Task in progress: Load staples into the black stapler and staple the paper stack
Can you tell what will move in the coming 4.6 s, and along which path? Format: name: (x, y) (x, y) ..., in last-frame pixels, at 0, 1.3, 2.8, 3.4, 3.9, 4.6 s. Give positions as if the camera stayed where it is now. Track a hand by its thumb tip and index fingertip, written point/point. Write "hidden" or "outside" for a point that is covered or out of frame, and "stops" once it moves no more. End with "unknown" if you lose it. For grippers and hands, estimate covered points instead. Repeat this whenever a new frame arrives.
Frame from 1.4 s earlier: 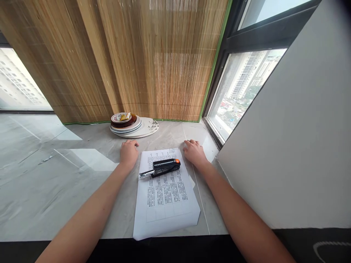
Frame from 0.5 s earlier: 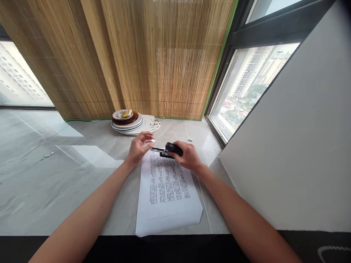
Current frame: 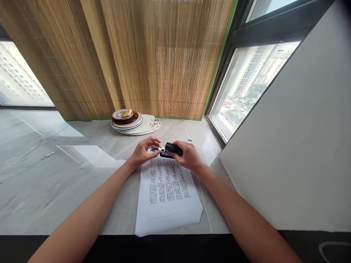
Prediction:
black stapler: (172, 150) (161, 164) (163, 165) (164, 163) (185, 137) (166, 159)
stack of printed paper: (167, 189) (167, 189) (167, 189) (167, 189) (172, 181) (169, 182)
left hand: (161, 152)/(161, 143) (134, 130)/(137, 133) (141, 134)/(136, 144) (158, 152)/(161, 150) (159, 151)/(164, 149) (160, 151)/(167, 150)
right hand: (170, 153)/(172, 149) (158, 166)/(160, 161) (167, 156)/(160, 151) (167, 173)/(164, 163) (190, 143)/(186, 139) (170, 162)/(160, 156)

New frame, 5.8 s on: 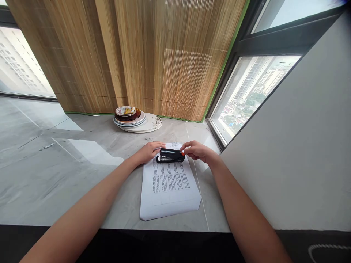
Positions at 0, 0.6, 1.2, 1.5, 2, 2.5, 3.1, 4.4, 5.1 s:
black stapler: (171, 156) (171, 156) (171, 156) (169, 155) (172, 144) (175, 142) (170, 159) stops
strip of staples: hidden hidden hidden hidden hidden (150, 146) (162, 143) hidden (190, 141)
strip of staples: (146, 139) (146, 139) (146, 139) (146, 139) hidden hidden hidden (146, 140) (160, 140)
left hand: (159, 150)/(166, 150) (157, 150)/(165, 150) (157, 151)/(165, 150) (157, 151)/(165, 150) (159, 139)/(163, 136) (154, 143)/(159, 137) (163, 144)/(164, 134) (146, 141)/(148, 141) (161, 142)/(162, 139)
right hand: (183, 155)/(181, 153) (182, 154)/(178, 153) (179, 150)/(178, 149) (169, 163)/(167, 155) (178, 145)/(169, 144) (178, 144)/(175, 141) (169, 148)/(167, 141) (193, 143)/(191, 143) (192, 141)/(190, 141)

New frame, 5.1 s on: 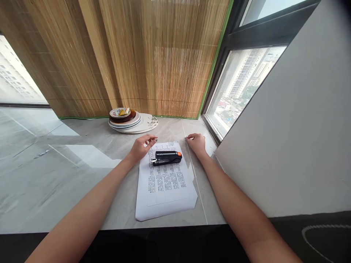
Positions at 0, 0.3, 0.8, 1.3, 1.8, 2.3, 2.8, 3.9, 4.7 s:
black stapler: (167, 158) (167, 158) (173, 147) (173, 148) (172, 149) (174, 150) (169, 151) (173, 163) (173, 163)
strip of staples: (155, 140) (158, 144) (161, 148) (162, 150) (163, 152) hidden hidden hidden hidden
left hand: (156, 141)/(158, 139) (158, 146)/(159, 143) (160, 148)/(160, 147) (161, 151)/(162, 150) (161, 153)/(163, 152) (160, 152)/(162, 151) (161, 152)/(156, 149) (102, 128)/(105, 141) (152, 146)/(141, 150)
right hand: (188, 139)/(186, 139) (166, 157)/(164, 150) (170, 150)/(170, 144) (169, 151)/(169, 145) (170, 153)/(169, 147) (171, 153)/(170, 147) (165, 153)/(165, 148) (144, 152)/(143, 144) (171, 146)/(169, 145)

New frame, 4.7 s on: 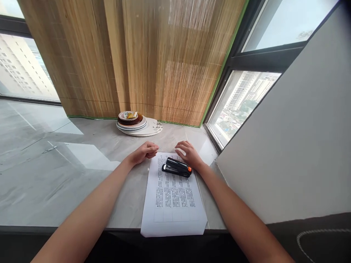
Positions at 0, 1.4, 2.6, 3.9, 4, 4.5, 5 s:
black stapler: (177, 167) (177, 167) (191, 151) (185, 153) stops
left hand: (160, 149)/(148, 152) (164, 153)/(152, 156) (171, 166)/(175, 160) (171, 167)/(182, 161) stops
right hand: (176, 151)/(174, 150) (182, 148)/(193, 155) (190, 152)/(189, 151) (183, 155)/(176, 150) stops

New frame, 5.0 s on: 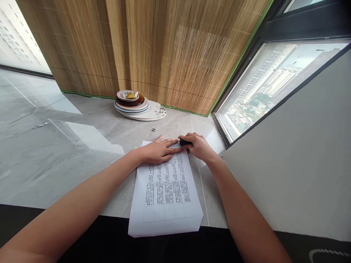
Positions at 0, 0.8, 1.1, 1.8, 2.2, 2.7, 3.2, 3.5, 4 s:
black stapler: (186, 143) (194, 140) (195, 131) (170, 147) (178, 146) (177, 149) (177, 149) (176, 149) (180, 135)
stack of printed paper: (165, 185) (165, 185) (165, 185) (165, 185) (177, 179) (176, 176) stops
left hand: (172, 156)/(184, 152) (171, 156)/(183, 150) (172, 156)/(181, 149) (158, 131)/(162, 133) (165, 142)/(168, 143) (165, 141)/(170, 142) (157, 137)/(165, 138) (157, 130)/(163, 128) (158, 124)/(167, 131)
right hand: (186, 144)/(178, 140) (196, 145)/(196, 142) (193, 134)/(198, 136) (170, 154)/(172, 149) (178, 152)/(180, 147) (192, 149)/(183, 143) (187, 147)/(182, 141) (175, 153)/(171, 145) (180, 141)/(169, 141)

